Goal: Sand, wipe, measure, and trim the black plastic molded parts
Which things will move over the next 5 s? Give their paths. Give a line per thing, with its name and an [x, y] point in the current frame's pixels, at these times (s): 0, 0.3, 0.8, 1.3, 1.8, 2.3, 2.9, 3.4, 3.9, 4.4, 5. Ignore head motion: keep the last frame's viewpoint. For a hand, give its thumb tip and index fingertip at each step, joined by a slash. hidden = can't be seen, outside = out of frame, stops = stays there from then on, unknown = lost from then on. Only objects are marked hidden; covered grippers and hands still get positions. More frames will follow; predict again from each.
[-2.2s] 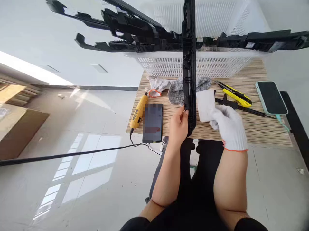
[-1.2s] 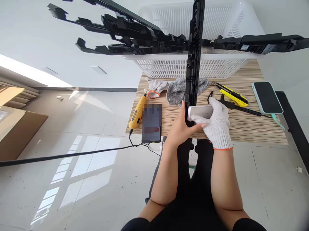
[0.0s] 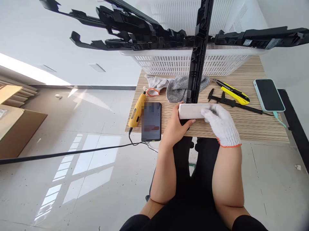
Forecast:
long black plastic molded part: [198, 55] [200, 54] [200, 55] [203, 56] [206, 55] [206, 56] [206, 56] [205, 56] [204, 54] [205, 55] [207, 55]
white and gray sanding block: [194, 111] [193, 111] [201, 112] [192, 112] [216, 110] [206, 118] [202, 113] [203, 114] [199, 112] [198, 112] [201, 113]
left hand: [194, 119]/[184, 102] [194, 119]/[183, 101] [195, 121]/[184, 102] [195, 121]/[182, 100] [194, 121]/[185, 102] [193, 122]/[189, 105] [196, 122]/[190, 106] [196, 121]/[189, 105] [196, 121]/[190, 105] stops
right hand: [202, 109]/[203, 110] [201, 111]/[201, 109] [207, 112]/[207, 113] [199, 113]/[199, 115] [223, 114]/[222, 112] [219, 113]/[217, 112] [209, 116]/[217, 113] [208, 117]/[216, 116] [203, 116]/[211, 116] [203, 116]/[211, 115] [205, 116]/[212, 115]

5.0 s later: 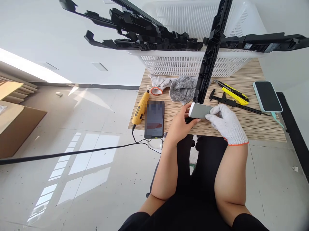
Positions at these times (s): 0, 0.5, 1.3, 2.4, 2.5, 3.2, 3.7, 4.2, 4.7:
long black plastic molded part: [210, 56] [181, 59] [190, 59] [193, 60] [193, 60] [193, 61] [193, 62] [189, 77] [188, 99]
white and gray sanding block: [203, 112] [200, 109] [204, 109] [207, 107] [210, 105] [202, 106] [216, 98] [220, 99] [227, 93]
left hand: [199, 119]/[194, 104] [197, 116]/[189, 104] [199, 118]/[191, 105] [200, 120]/[193, 105] [200, 120]/[193, 105] [200, 120]/[194, 105] [200, 120]/[194, 105] [200, 116]/[191, 102] [197, 113]/[193, 106]
right hand: [207, 115]/[214, 115] [205, 112]/[210, 110] [209, 113]/[214, 110] [213, 110]/[217, 106] [215, 109]/[219, 106] [211, 108]/[217, 106] [219, 105]/[225, 104] [230, 100]/[232, 97] [228, 101]/[227, 105]

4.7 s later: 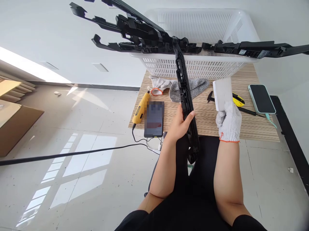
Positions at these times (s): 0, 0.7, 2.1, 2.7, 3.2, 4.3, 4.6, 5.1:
long black plastic molded part: [186, 99] [192, 111] [189, 111] [190, 111] [191, 112] [193, 112] [192, 112] [194, 117]
white and gray sanding block: [223, 94] [203, 110] [207, 107] [201, 108] [196, 112] [200, 107] [196, 107] [197, 107]
left hand: [195, 113]/[192, 106] [200, 122]/[194, 107] [200, 121]/[193, 113] [201, 122]/[194, 109] [203, 123]/[195, 109] [200, 123]/[194, 106] [200, 120]/[195, 110] [159, 119]/[145, 116]
right hand: [224, 102]/[223, 106] [211, 105]/[211, 104] [213, 105]/[214, 100] [209, 106]/[208, 103] [203, 108]/[203, 105] [212, 100]/[212, 100] [199, 105]/[204, 98] [199, 105]/[203, 98]

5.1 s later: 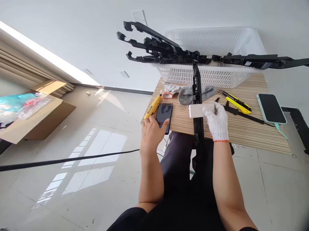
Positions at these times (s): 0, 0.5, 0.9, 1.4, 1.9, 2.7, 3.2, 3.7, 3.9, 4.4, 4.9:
long black plastic molded part: [198, 119] [198, 119] [199, 117] [204, 116] [201, 115] [202, 119] [201, 120] [197, 125] [197, 134] [196, 133] [198, 136]
white and gray sanding block: [202, 110] [201, 111] [202, 111] [208, 114] [219, 110] [210, 116] [213, 111] [231, 102] [217, 107] [217, 111] [209, 114]
left hand: [166, 118]/[155, 115] [171, 116]/[155, 108] [204, 115]/[190, 103] [207, 122]/[203, 113] [203, 120]/[198, 110] [208, 129]/[200, 110] [207, 127]/[200, 112] [201, 118]/[197, 110] [198, 115]/[199, 117] [205, 123]/[200, 115] [206, 129]/[203, 115]
right hand: [203, 108]/[209, 103] [203, 110]/[208, 104] [204, 109]/[210, 103] [213, 106]/[215, 106] [225, 111]/[228, 112] [213, 112]/[219, 112] [214, 112]/[219, 112] [222, 110]/[229, 107] [222, 112]/[222, 118] [222, 111]/[217, 108] [216, 110]/[215, 106]

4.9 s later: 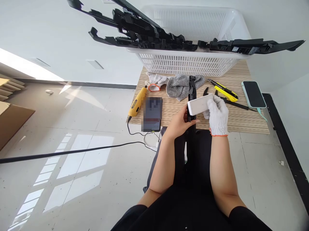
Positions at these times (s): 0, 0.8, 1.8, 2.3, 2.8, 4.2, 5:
white and gray sanding block: [200, 105] [196, 106] [198, 105] [204, 104] [192, 111] [193, 107] [192, 106]
left hand: [199, 121]/[195, 106] [199, 121]/[195, 109] [199, 121]/[196, 111] [199, 121]/[196, 110] [199, 121]/[198, 112] [163, 115]/[141, 105] [180, 119]/[167, 106]
right hand: [207, 100]/[206, 96] [206, 102]/[207, 97] [203, 102]/[204, 104] [210, 99]/[209, 103] [199, 106]/[203, 110] [197, 109]/[203, 106] [197, 109]/[203, 106]

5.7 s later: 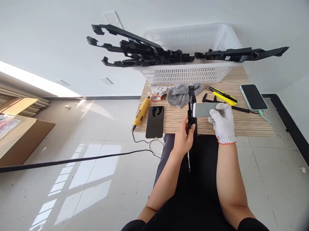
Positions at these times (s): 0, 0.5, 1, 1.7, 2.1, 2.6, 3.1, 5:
long black plastic molded part: [193, 133] [192, 133] [192, 133] [192, 134] [190, 136] [194, 145] [194, 148] [193, 143]
white and gray sanding block: [205, 110] [216, 100] [211, 103] [205, 106] [201, 109] [197, 112] [202, 115] [199, 111]
right hand: [210, 111]/[217, 108] [215, 110]/[223, 100] unknown

